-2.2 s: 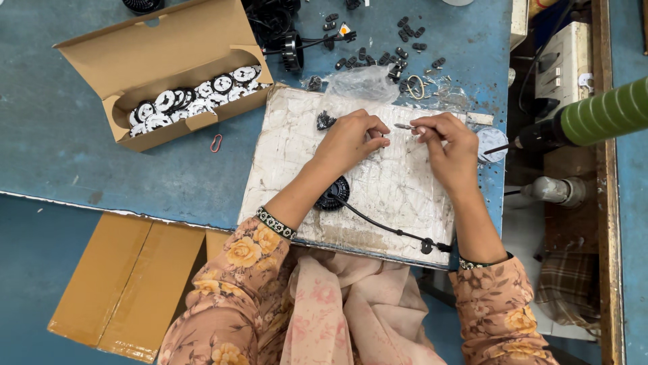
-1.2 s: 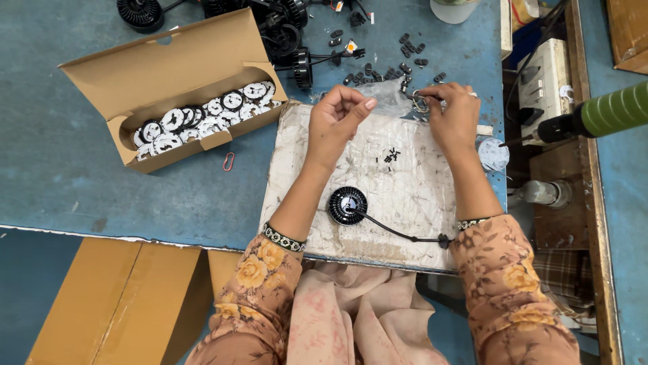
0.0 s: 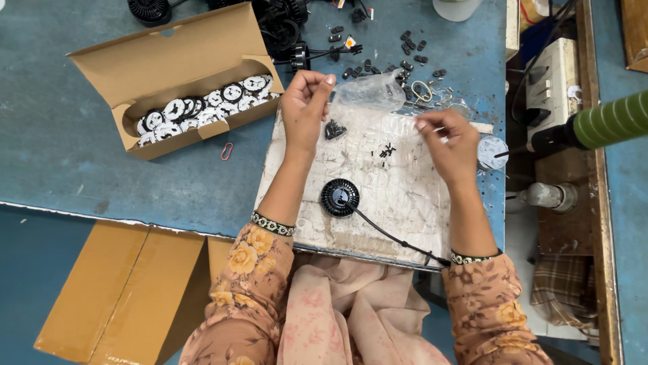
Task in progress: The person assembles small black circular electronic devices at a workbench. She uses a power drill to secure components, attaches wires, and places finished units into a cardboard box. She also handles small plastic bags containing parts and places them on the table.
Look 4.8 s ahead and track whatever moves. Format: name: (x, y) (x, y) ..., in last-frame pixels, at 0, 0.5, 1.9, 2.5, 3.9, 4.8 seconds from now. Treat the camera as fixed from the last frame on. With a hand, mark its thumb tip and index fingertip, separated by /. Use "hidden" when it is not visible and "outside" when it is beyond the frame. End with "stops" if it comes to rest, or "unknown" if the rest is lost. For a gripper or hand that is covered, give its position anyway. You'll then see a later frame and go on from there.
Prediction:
clear plastic bag: (369, 92) (369, 92) (369, 92) (373, 113) (368, 138) (373, 85)
small packet of black screws: (334, 130) (334, 130) (334, 130) (334, 133) (322, 157) hidden
left hand: (332, 77)/(327, 86) (331, 80)/(327, 87) (348, 144)/(333, 97) (331, 133)/(333, 118) (325, 147)/(327, 136) (336, 78)/(341, 71)
right hand: (418, 123)/(415, 116) (387, 158)/(383, 152) (426, 115)/(428, 109) (398, 129)/(376, 124) (365, 142)/(357, 133) (378, 93)/(373, 82)

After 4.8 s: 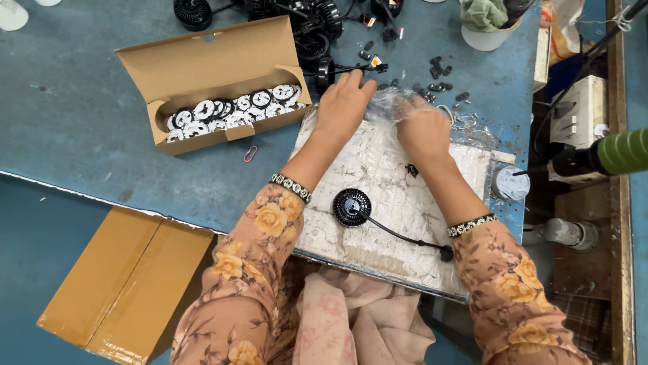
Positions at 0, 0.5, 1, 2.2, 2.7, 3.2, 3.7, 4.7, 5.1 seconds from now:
clear plastic bag: (397, 105) (399, 108) (400, 105) (403, 105) (403, 105) (410, 104) (407, 103) (405, 97) (390, 111)
left hand: (362, 96)/(368, 90) (353, 106)/(362, 95) (350, 110)/(360, 96) (354, 101)/(359, 96) (371, 89)/(376, 79) (371, 106)/(383, 88) (375, 104)/(377, 91) (373, 93)/(375, 81) (373, 71)/(371, 60)
right hand: (401, 114)/(397, 103) (409, 120)/(394, 103) (388, 107)/(393, 97) (393, 171)/(391, 164) (430, 138)/(421, 129) (405, 117)/(391, 95) (398, 114)/(390, 97) (418, 113)/(418, 108) (378, 162)/(375, 154)

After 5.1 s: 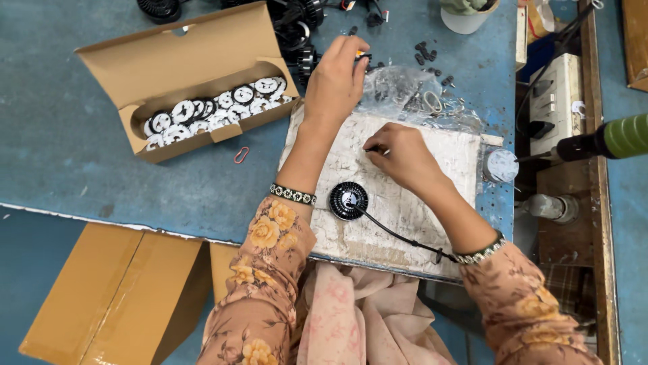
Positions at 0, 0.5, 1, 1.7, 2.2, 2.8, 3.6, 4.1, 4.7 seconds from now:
black round finned device with cable: (348, 201) (348, 201) (348, 201) (335, 199) (355, 211) (346, 211) (348, 210) (344, 209) (342, 204)
bunch of tiny black parts: (377, 149) (359, 155) stops
left hand: (364, 61)/(361, 50) (356, 66)/(353, 56) (360, 83)/(357, 72) (412, 262)/(417, 250) (395, 215)/(386, 203) (367, 196)/(366, 185) (359, 205)/(353, 193) (349, 205)/(345, 193) (339, 211)/(344, 200)
right hand: (374, 157)/(370, 148) (381, 153)/(374, 140) (417, 163)/(417, 150) (456, 267)/(459, 258) (422, 192)/(430, 177) (404, 142)/(406, 133) (412, 125)/(414, 123) (421, 122)/(421, 123) (454, 136)/(453, 113)

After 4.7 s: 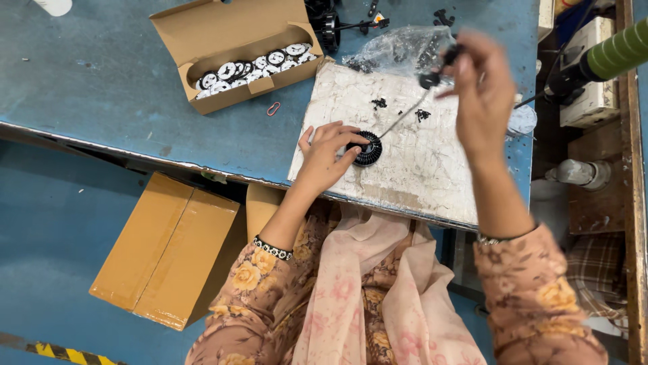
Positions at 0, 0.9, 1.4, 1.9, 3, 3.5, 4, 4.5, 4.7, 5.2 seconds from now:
black round finned device with cable: (363, 148) (371, 157) (365, 158) (365, 159) (366, 157) (366, 158) (370, 164) stops
left hand: (360, 152)/(365, 143) (351, 173)/(365, 159) (362, 140)/(359, 136) (365, 141)/(356, 137) (354, 163)/(354, 151) (363, 179)/(357, 135) (364, 184)/(353, 143) (366, 181)/(365, 138) (364, 179)/(365, 136) (357, 185)/(370, 141)
right hand: (461, 59)/(459, 38) (373, 174)/(380, 145) (369, 152)/(369, 145) (368, 156)/(370, 145) (367, 176)/(368, 149) (364, 191)/(369, 160) (359, 184)/(368, 162) (371, 181)/(369, 158) (370, 180)/(367, 156) (386, 169)/(388, 149)

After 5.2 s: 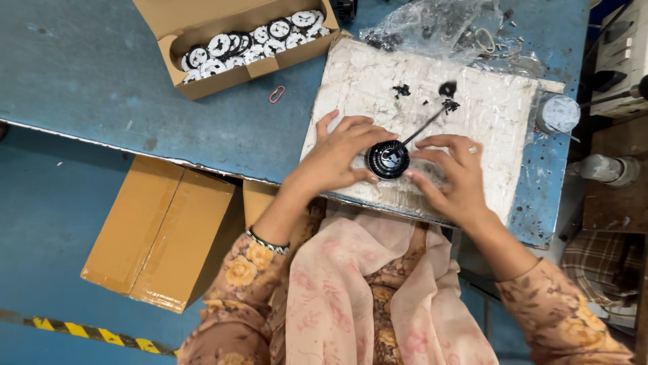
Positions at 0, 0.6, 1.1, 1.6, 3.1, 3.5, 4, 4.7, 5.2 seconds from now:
black round finned device with cable: (388, 158) (390, 160) (382, 159) (379, 161) (384, 160) (382, 156) (380, 155) (379, 152) (375, 162)
left hand: (372, 188)/(390, 139) (400, 182)/(388, 137) (383, 184)/(372, 131) (380, 185)/(374, 139) (381, 185)/(366, 131) (377, 182)/(371, 135) (377, 179)/(374, 134) (401, 222)/(425, 183) (431, 236)/(449, 222)
right hand: (408, 175)/(412, 153) (403, 144)/(402, 138) (388, 170)/(389, 153) (387, 172)/(392, 153) (395, 155)/(394, 144) (416, 159)/(399, 151) (399, 163)/(389, 147) (419, 238)/(435, 228) (440, 244)/(466, 226)

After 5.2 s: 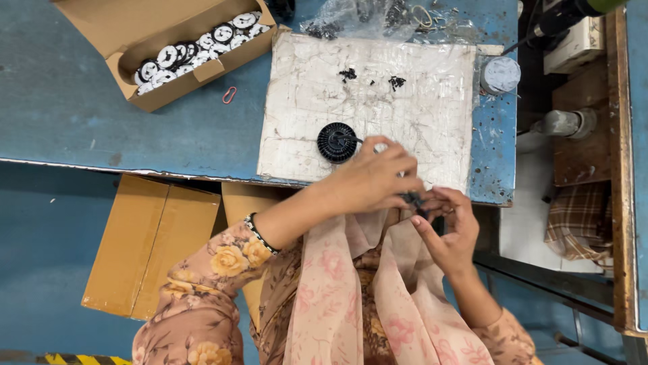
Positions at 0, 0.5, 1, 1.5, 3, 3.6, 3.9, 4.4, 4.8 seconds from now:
black round finned device with cable: (337, 142) (351, 144) (347, 146) (346, 144) (350, 147) (355, 158) (362, 159) (364, 153) (366, 149)
left hand: (402, 205)/(417, 188) (393, 112)/(393, 92) (379, 113)/(380, 92) (366, 113)/(364, 98) (343, 159)/(356, 130) (360, 178)/(351, 138) (354, 155)/(351, 148) (362, 159)/(361, 145) (354, 169)/(365, 154)
right hand: (413, 213)/(435, 190) (417, 72)/(427, 68) (404, 62)/(416, 39) (398, 64)/(409, 41) (362, 171)/(388, 127) (358, 173)/(362, 163) (353, 188)/(385, 150) (356, 178)/(370, 132) (358, 176)/(372, 130)

